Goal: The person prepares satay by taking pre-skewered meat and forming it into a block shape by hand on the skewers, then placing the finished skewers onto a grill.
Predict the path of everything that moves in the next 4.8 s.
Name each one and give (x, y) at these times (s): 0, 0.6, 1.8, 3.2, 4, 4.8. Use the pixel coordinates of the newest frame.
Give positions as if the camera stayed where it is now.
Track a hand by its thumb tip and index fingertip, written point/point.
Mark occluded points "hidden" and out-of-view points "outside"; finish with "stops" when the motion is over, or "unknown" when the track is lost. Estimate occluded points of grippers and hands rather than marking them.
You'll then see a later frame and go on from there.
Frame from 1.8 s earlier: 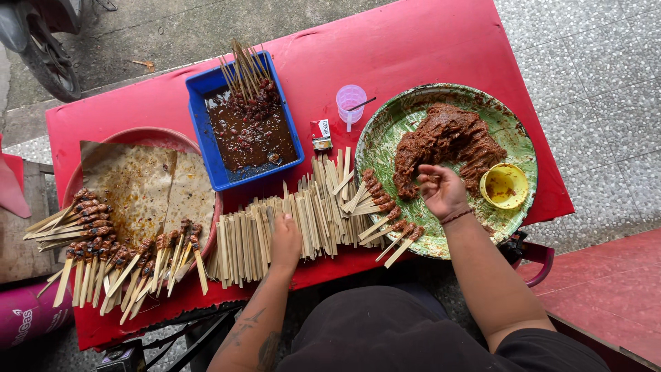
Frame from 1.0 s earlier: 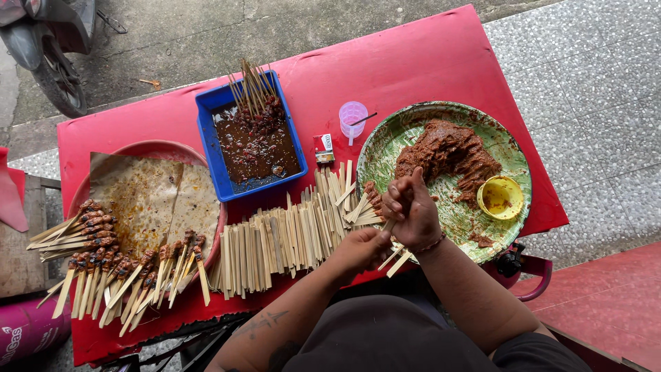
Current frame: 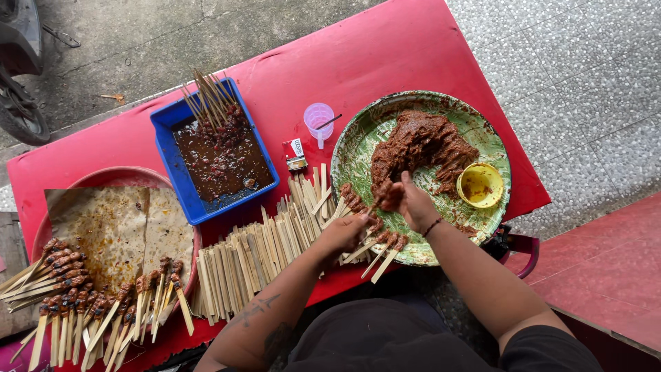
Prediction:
flat bamboo skewer with minced meat: (376, 204) (329, 178) (325, 178) (325, 178) (325, 178) hidden
flat bamboo skewer with minced meat: hidden hidden (368, 233) (355, 189) (334, 174) hidden
left hand: (367, 225)/(372, 231) (313, 199)/(307, 194) (367, 254)/(372, 275) (363, 204)/(362, 199) (254, 326)/(259, 320) outside
right hand: (410, 180)/(390, 193) (424, 188)/(423, 189) (378, 179)/(373, 208) (429, 195)/(421, 202) (417, 211)/(422, 205) (283, 349)/(277, 345)

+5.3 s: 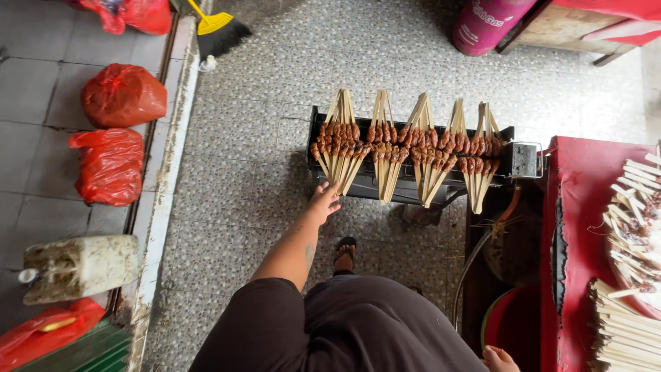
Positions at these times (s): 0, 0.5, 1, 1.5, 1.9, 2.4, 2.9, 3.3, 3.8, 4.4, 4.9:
large bunch of satay skewers: (339, 165) (340, 162) (373, 164) (519, 176) (621, 228) (638, 205) (631, 200) (637, 194) (637, 194) hidden hidden
left hand: (338, 186)/(331, 189) (346, 174)/(356, 178) (342, 183)/(343, 164) (475, 176)/(494, 153) (583, 224)/(599, 205) (624, 190)/(648, 175) (614, 196)/(638, 177) (633, 230)/(643, 214) (388, 236)/(375, 240) (392, 189)/(391, 194) (402, 193)/(412, 195)

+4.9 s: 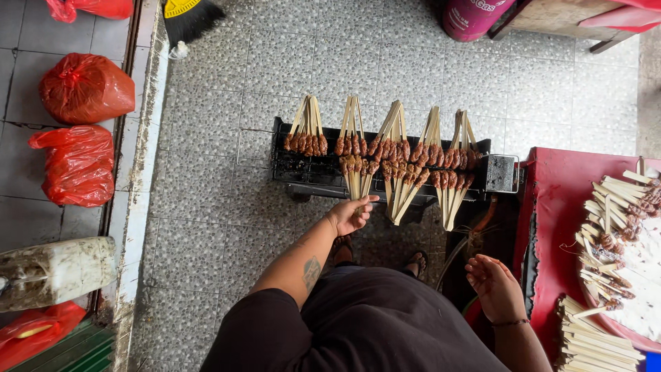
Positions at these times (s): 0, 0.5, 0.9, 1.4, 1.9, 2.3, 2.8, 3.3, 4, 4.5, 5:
bunch of satay skewers: (358, 177) (290, 173) stops
bunch of satay skewers: (403, 188) (403, 188) (403, 188) (403, 188) (405, 183) (402, 179) (354, 185) (336, 178) stops
bunch of satay skewers: (450, 195) (450, 195) (450, 195) (450, 195) (450, 195) (450, 195) (450, 195) (450, 195) (450, 195) (452, 188) (418, 185)
left hand: (369, 203)/(380, 204) (282, 201)/(286, 201) (289, 204)/(289, 201) (323, 226)/(299, 227) (401, 214)/(376, 199) (390, 201)/(377, 196) (360, 217)/(373, 210) (340, 201)/(347, 204) (445, 230)/(415, 214) (437, 207)/(426, 200) (423, 217)/(428, 208)
right hand: (486, 266)/(480, 264) (471, 254)/(466, 254) (471, 257)/(466, 256) (484, 254)/(479, 252) (555, 267)/(548, 264) (570, 279)/(560, 274) (500, 256)/(493, 254) (481, 266)/(474, 265) (553, 293)/(545, 288) (642, 360)/(634, 352) (595, 333)/(586, 326)

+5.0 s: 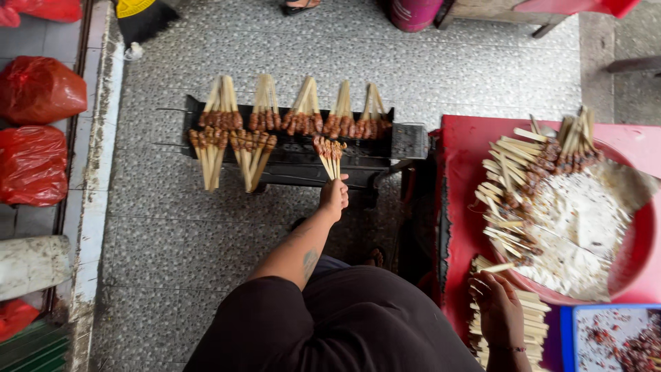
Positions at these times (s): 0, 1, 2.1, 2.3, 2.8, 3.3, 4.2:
bunch of satay skewers: (330, 158) (299, 158) stops
bunch of satay skewers: (221, 105) (221, 105) (221, 105) (221, 105) (221, 105) (238, 118) (224, 112)
left hand: (341, 190)/(348, 182) (186, 279)/(187, 278) (104, 129)/(112, 130) (118, 84)/(126, 86) (196, 79)/(221, 72) (235, 97)/(252, 106) (219, 95)/(207, 94)
right hand: (489, 284)/(484, 279) (310, 230)/(314, 230) (257, 234)/(264, 239) (248, 223)/(254, 226) (123, 244)/(121, 247) (109, 206)/(112, 206) (59, 121)/(64, 122)

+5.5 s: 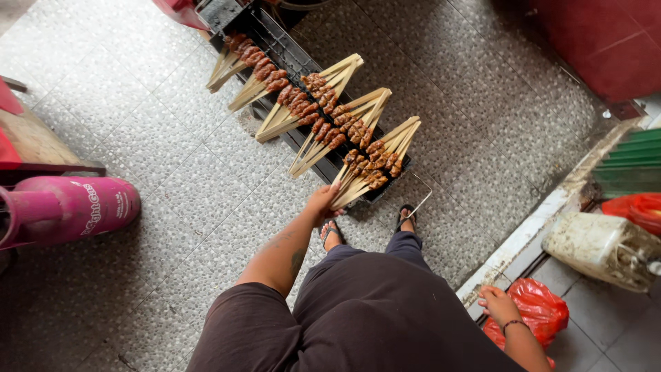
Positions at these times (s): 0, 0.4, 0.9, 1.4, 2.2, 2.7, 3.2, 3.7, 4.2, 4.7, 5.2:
bunch of satay skewers: (318, 146) (318, 146) (321, 143) (322, 133) (332, 143) (325, 151) stops
bunch of satay skewers: (288, 113) (288, 113) (288, 113) (288, 113) (288, 113) (288, 113) (289, 107) (287, 100) (293, 117) (297, 114) (301, 121)
left hand: (342, 186)/(344, 195) (306, 177)/(307, 182) (308, 180)/(295, 159) (310, 165)/(310, 165) (325, 173)/(328, 173) (259, 145)/(261, 145) (274, 148)/(261, 115) (279, 136)/(279, 139) (283, 140)/(286, 147) (291, 134)/(287, 144) (282, 127)/(284, 141)
right hand: (483, 292)/(479, 293) (482, 286)/(480, 288) (482, 285)/(480, 288) (474, 284)/(471, 288) (500, 281)/(496, 284) (487, 250)/(485, 253) (400, 302)/(401, 310) (415, 289)/(414, 292) (418, 295)/(417, 299) (411, 289)/(412, 291) (412, 295)/(413, 298)

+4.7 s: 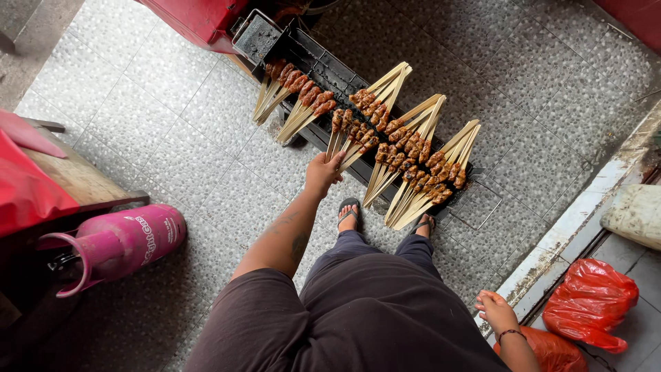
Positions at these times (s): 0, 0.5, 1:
left hand: (345, 158)/(340, 168) (335, 152)/(335, 163) (288, 137)/(279, 125)

